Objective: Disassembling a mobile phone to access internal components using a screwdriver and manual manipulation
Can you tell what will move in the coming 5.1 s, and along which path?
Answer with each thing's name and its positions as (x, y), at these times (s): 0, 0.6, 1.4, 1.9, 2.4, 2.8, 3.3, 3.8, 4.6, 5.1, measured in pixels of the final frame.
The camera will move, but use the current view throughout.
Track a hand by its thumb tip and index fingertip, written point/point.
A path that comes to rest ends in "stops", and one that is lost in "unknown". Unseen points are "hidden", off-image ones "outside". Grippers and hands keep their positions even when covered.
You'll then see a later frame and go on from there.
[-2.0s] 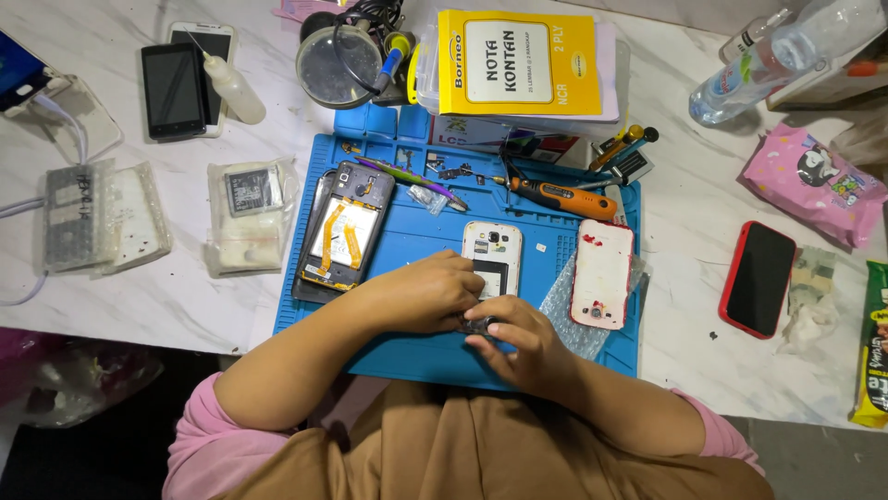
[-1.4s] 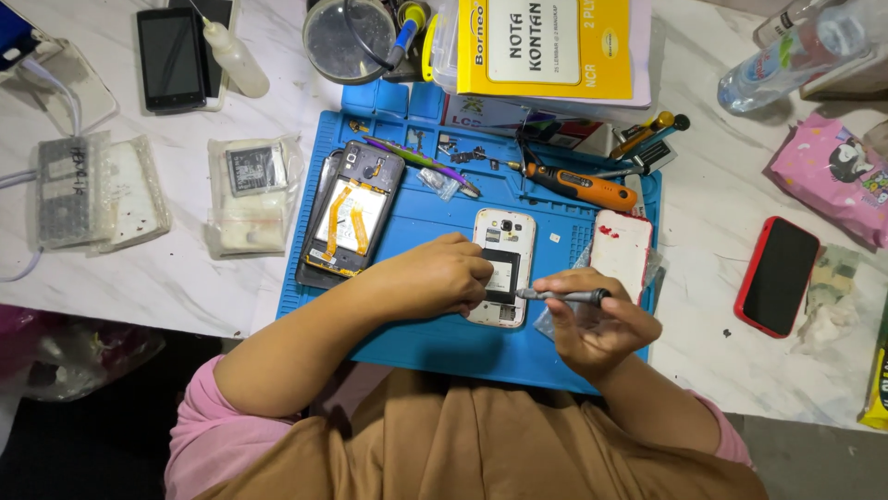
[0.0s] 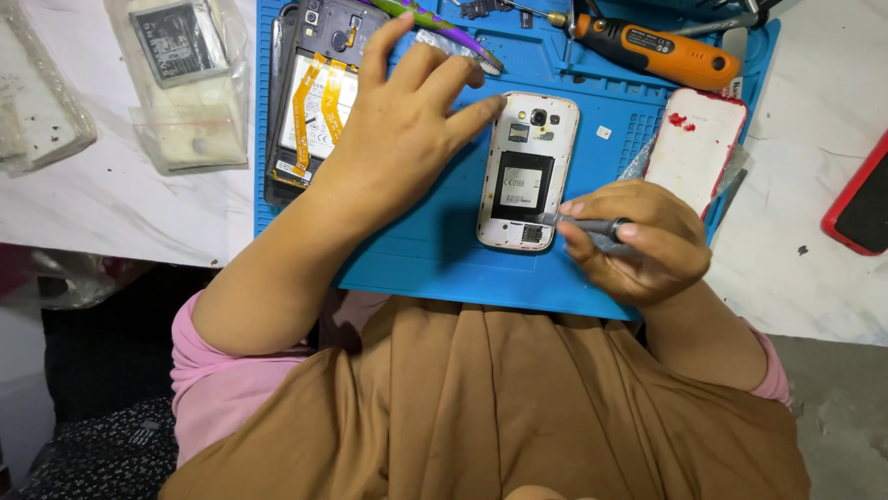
gray precision screwdriver: (587, 225) (628, 159) (536, 209) (537, 207) (534, 209) (536, 209) (531, 210) (508, 235) (508, 241) (505, 243)
left hand: (470, 96)/(497, 95) (449, 75)/(477, 68) (493, 198)/(507, 195) (496, 192)/(507, 194) (500, 194)/(509, 193) (500, 200)/(512, 196) (495, 199)/(509, 195) (494, 213)/(511, 212) (506, 226)/(520, 208) (494, 214)/(522, 212)
right hand: (564, 225)/(627, 226) (621, 149)/(691, 144) (525, 217)/(571, 224) (523, 214)/(568, 218) (524, 212)/(569, 221) (521, 215)/(572, 217) (515, 212)/(560, 218) (498, 251)/(516, 245) (499, 260)/(518, 253) (498, 253)/(515, 246)

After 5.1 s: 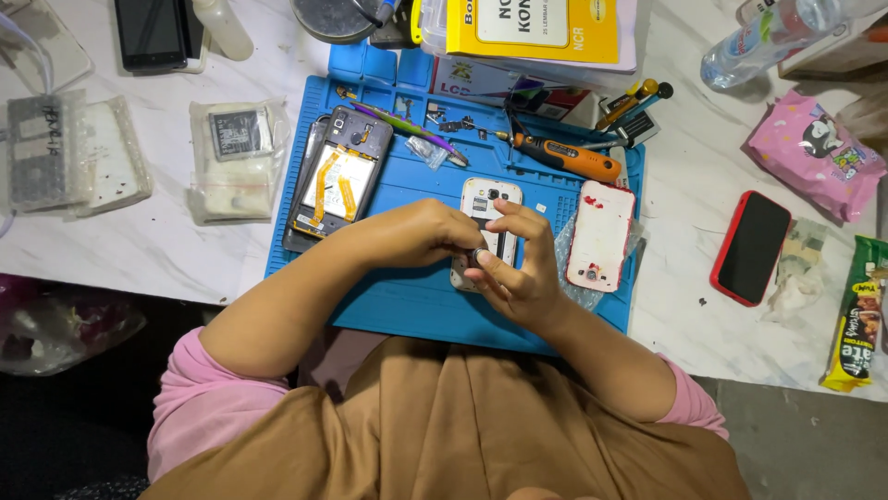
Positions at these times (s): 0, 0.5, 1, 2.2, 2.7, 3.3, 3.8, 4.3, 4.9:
white phone with exposed back: (486, 235) (486, 237) (485, 237) (481, 252) (502, 243) (509, 240) (509, 238) (507, 233) (506, 229)
gray precision screwdriver: (473, 257) (479, 256) (476, 258) (486, 225) (479, 237) (478, 241) (478, 233) (482, 237) (478, 241)
left hand: (464, 262)/(485, 258) (468, 262)/(481, 253) (470, 268)/(489, 237) (476, 241)/(503, 209) (494, 247)/(506, 225) (503, 244)/(499, 235) (490, 236)/(498, 230) (501, 244)/(497, 235) (490, 242)/(492, 243)
right hand: (468, 269)/(479, 255) (475, 266)/(490, 258) (470, 268)/(486, 259) (479, 243)/(501, 222) (477, 243)/(481, 236) (484, 241)/(481, 240) (476, 239)/(478, 226) (477, 239)/(478, 235) (476, 244)/(476, 239)

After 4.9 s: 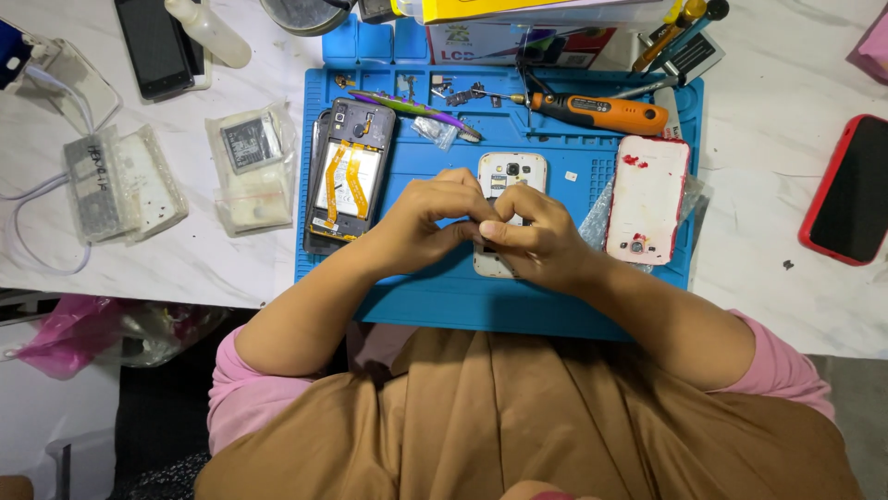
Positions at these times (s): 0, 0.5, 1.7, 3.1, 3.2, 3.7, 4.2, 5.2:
left hand: (494, 231)/(496, 233) (502, 222)/(487, 225) (505, 227)/(484, 225) (516, 244)/(488, 238) (515, 243)/(486, 235) (502, 228)/(484, 223) (501, 236)/(501, 221) (496, 240)/(502, 239)

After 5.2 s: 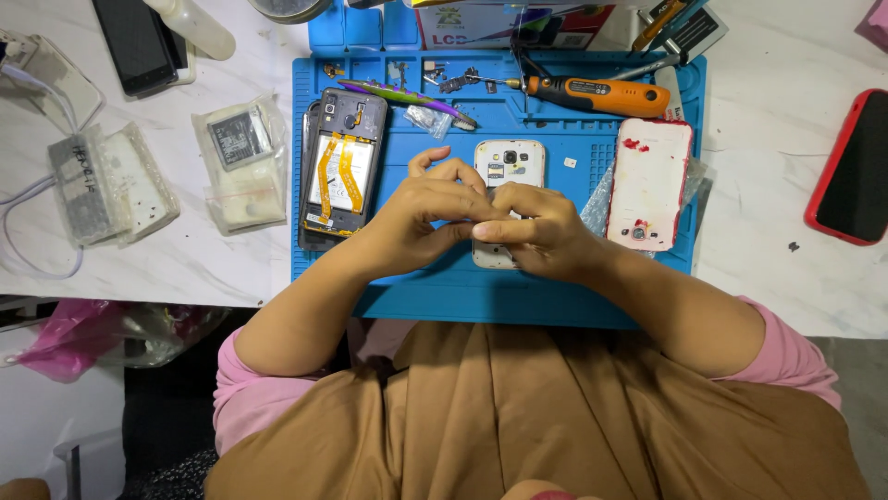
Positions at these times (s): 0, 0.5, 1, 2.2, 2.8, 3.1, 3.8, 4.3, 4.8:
left hand: (492, 232)/(498, 231) (504, 225)/(481, 226) (490, 224)/(487, 228) (496, 229)/(486, 213) (498, 233)/(475, 220) (496, 268)/(474, 214) (474, 228)/(465, 221) (486, 219)/(471, 219) (483, 222)/(468, 216)
right hand: (487, 226)/(473, 234) (481, 235)/(471, 231) (474, 241)/(462, 227) (481, 230)/(468, 226) (483, 232)/(472, 219) (482, 230)/(475, 217) (483, 241)/(482, 225) (490, 226)/(482, 208) (480, 236)/(482, 210)

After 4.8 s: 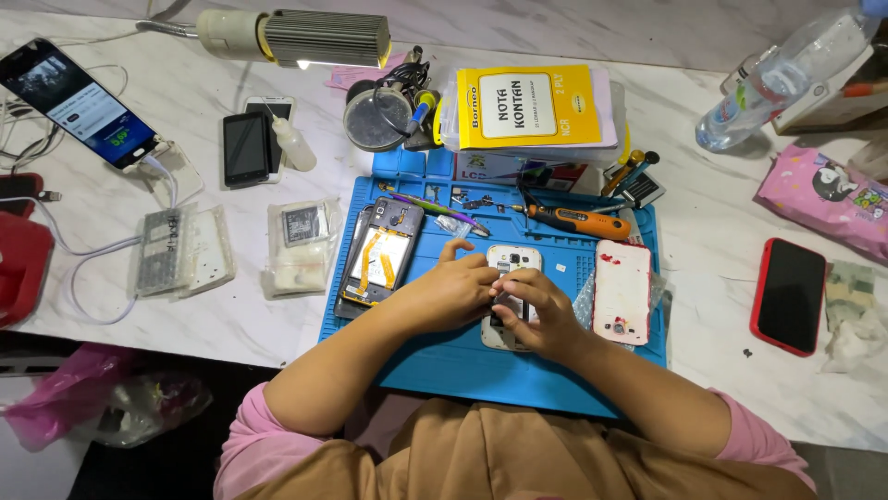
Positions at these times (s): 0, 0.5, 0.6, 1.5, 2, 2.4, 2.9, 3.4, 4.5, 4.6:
gray precision screwdriver: (499, 292) (494, 294) (495, 293) (541, 267) (549, 255) (570, 229) (558, 244) (548, 257) (550, 264) (550, 264)
left hand: (493, 304)/(482, 298) (488, 310)/(481, 297) (487, 311)/(481, 298) (469, 273)/(460, 263) (461, 260)/(457, 259) (481, 289)/(483, 258) (484, 317)/(500, 246) (480, 330)/(506, 249) (505, 276)/(507, 235) (501, 275)/(503, 224)
right hand: (494, 307)/(500, 281) (493, 302)/(493, 278) (494, 302)/(494, 280) (538, 277)/(556, 258) (547, 258)/(570, 236) (565, 233)/(589, 206) (549, 256)/(544, 231) (550, 259)/(542, 254) stops

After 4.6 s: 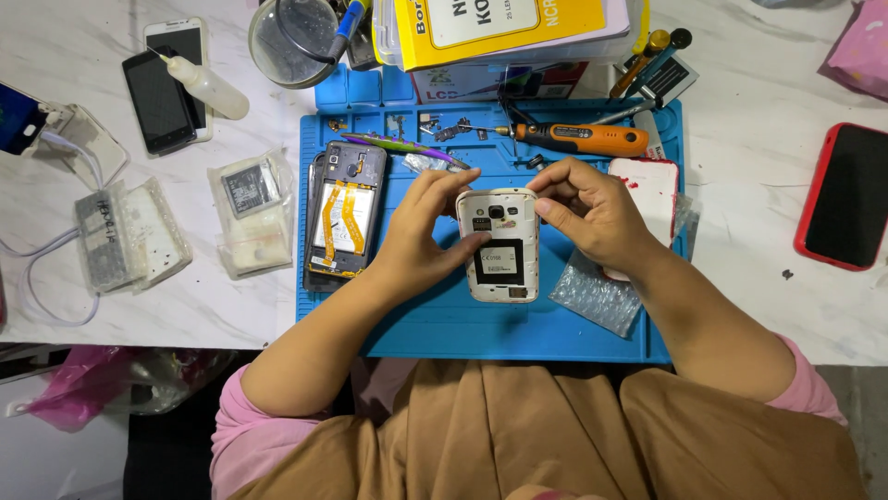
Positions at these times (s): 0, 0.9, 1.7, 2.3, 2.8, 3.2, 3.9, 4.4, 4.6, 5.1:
white phone with exposed back: (499, 246) (489, 218) (482, 214) (487, 216) (493, 254) (487, 248) (484, 267) (488, 269) (490, 270) (485, 253)
flat metal pry tool: (648, 136) (648, 136) (648, 136) (648, 136) (700, 103) (674, 147) (566, 293) (566, 298) (569, 294) (562, 270)
left hand: (484, 229)/(477, 167) (456, 203)/(456, 163) (460, 206)/(456, 163) (465, 215)/(471, 184) (484, 306)/(499, 192) (502, 281)/(467, 197) (495, 286)/(477, 262) (495, 285)/(481, 264) (494, 290)/(481, 268) (491, 264)/(470, 240)
right hand: (536, 204)/(529, 189) (589, 183)/(586, 166) (573, 181)/(569, 174) (713, 146)/(702, 137) (703, 97)/(714, 101) (635, 159)/(667, 132) (509, 300)/(513, 297) (509, 308)/(509, 308) (510, 302)/(508, 304) (523, 282)/(521, 282)

